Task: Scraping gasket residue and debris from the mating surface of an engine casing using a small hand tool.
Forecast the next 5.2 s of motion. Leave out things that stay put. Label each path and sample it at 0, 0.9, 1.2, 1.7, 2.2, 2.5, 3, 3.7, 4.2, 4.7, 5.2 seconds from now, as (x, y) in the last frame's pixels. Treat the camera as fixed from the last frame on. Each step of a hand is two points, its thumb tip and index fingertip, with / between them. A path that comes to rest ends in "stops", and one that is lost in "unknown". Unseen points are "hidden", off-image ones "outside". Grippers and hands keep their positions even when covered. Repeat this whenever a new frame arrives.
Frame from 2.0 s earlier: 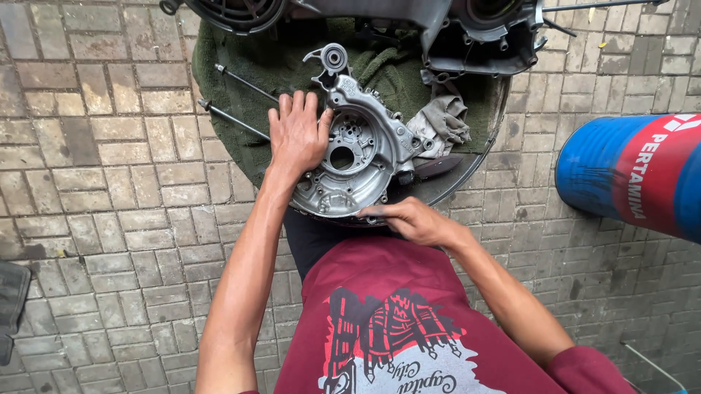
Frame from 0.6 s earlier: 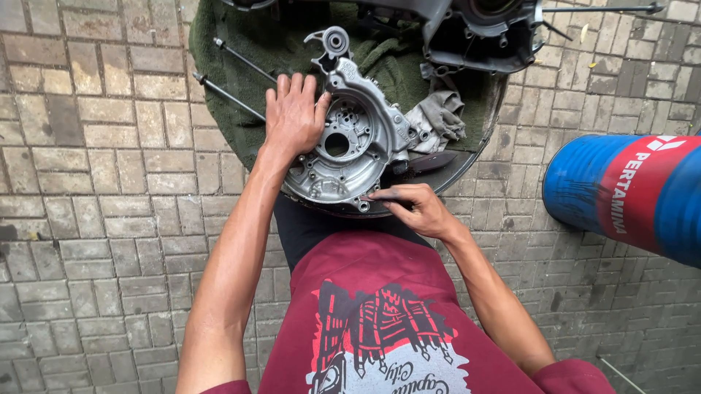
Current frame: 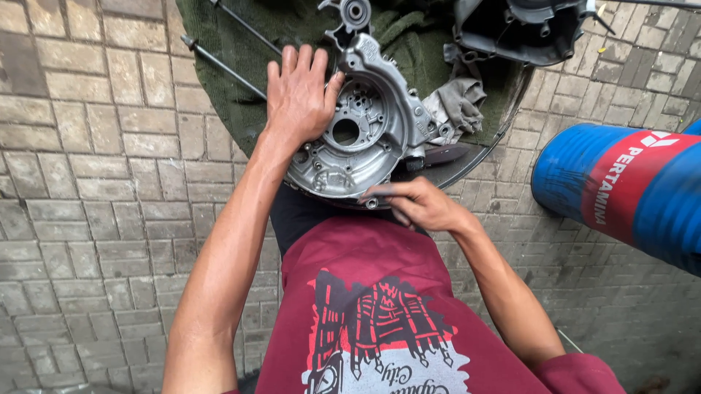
small flat scraping tool: (375, 196) (386, 194) (393, 185) (367, 202) (377, 196) (365, 205) (385, 194) (376, 195) (375, 199) (371, 203) (348, 196)
left hand: (339, 73)/(319, 63) (338, 76)/(318, 66) (335, 75)/(316, 67) (338, 76)/(318, 66) (337, 76)/(317, 66) (337, 76)/(317, 66) (335, 74)/(315, 65) (331, 74)/(312, 66) (329, 74)/(311, 65) stops
right hand: (396, 201)/(367, 199) (400, 199)/(376, 198) (401, 194)/(391, 181) (390, 206)/(363, 197) (392, 200)/(370, 195) (379, 207)/(358, 203) (398, 198)/(380, 195) (387, 198)/(369, 192) (387, 207)/(370, 195) (377, 217)/(372, 197) (362, 213)/(350, 191)

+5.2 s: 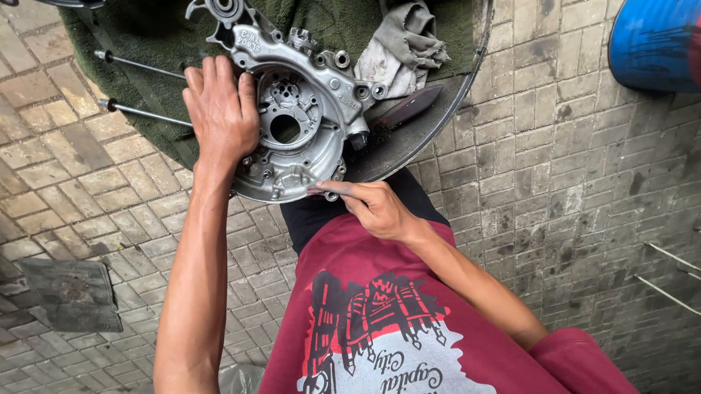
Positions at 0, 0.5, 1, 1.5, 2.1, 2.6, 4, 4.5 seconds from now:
small flat scraping tool: (323, 190) (339, 186) (337, 186) (380, 189) (375, 177) (349, 167) (345, 189) (401, 161)
left hand: (247, 73)/(235, 76) (244, 70)/(232, 74) (243, 69)/(231, 73) (241, 65)/(229, 72) (238, 56)/(224, 62) (239, 52)/(223, 57) (239, 60)/(226, 61) (231, 57)/(217, 57)
right hand: (347, 201)/(321, 185) (355, 199)/(330, 183) (354, 200)/(328, 181) (386, 193)/(380, 192) (383, 194)/(388, 183) (364, 173)/(356, 164) (361, 199)/(335, 184) (410, 177)/(399, 154)

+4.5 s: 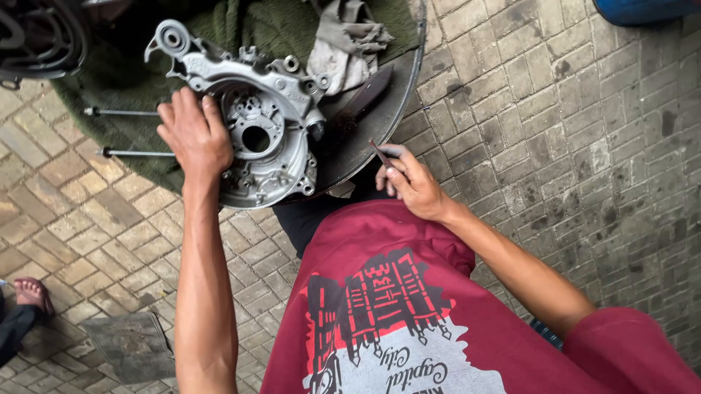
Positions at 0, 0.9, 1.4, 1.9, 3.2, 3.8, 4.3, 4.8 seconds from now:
small flat scraping tool: (381, 155) (304, 172) (312, 174) (319, 179) (319, 184) (316, 180) (308, 185) (302, 188)
left hand: (212, 98)/(203, 100) (200, 96)/(197, 96) (204, 89)/(197, 92) (212, 88)/(202, 91) (207, 84)/(199, 87) (205, 84)/(198, 87) (211, 88)/(201, 90) (212, 87)/(204, 88)
right hand: (393, 169)/(378, 149) (324, 181)/(299, 170) (337, 184)/(304, 172) (342, 182)/(308, 178) (340, 185)/(306, 182) (337, 180)/(303, 181) (333, 182)/(294, 186) (328, 184)/(290, 191)

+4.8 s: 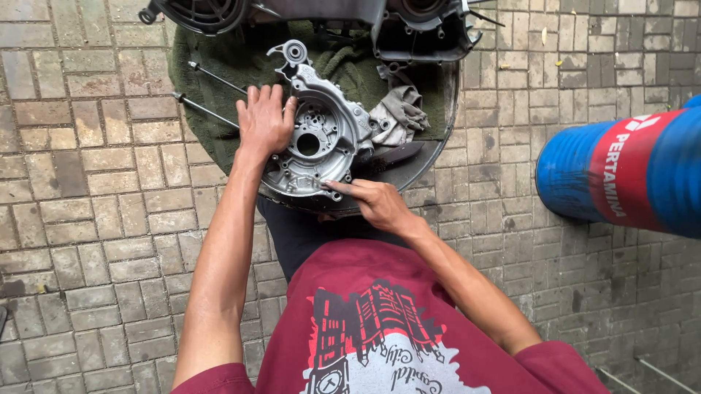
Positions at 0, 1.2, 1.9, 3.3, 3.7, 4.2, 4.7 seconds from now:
small flat scraping tool: (334, 186) (333, 192) (341, 190) (353, 184) (339, 185) (342, 183) (337, 181)
right hand: (354, 192)/(326, 183) (354, 197)/(334, 191) (362, 195)/(339, 186) (367, 187)/(359, 178) (347, 187)/(352, 187) (350, 185)/(355, 192) (343, 183)/(357, 200)

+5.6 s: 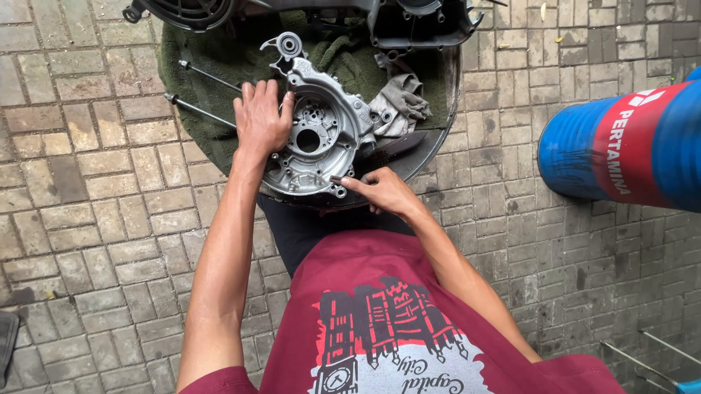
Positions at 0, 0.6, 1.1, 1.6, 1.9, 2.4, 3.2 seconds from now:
right hand: (347, 184)/(364, 202) (341, 180)/(348, 185) (342, 183)/(352, 189) (332, 179)/(352, 188) (331, 179)/(355, 190) (346, 187)/(355, 189) (354, 178)/(353, 175)

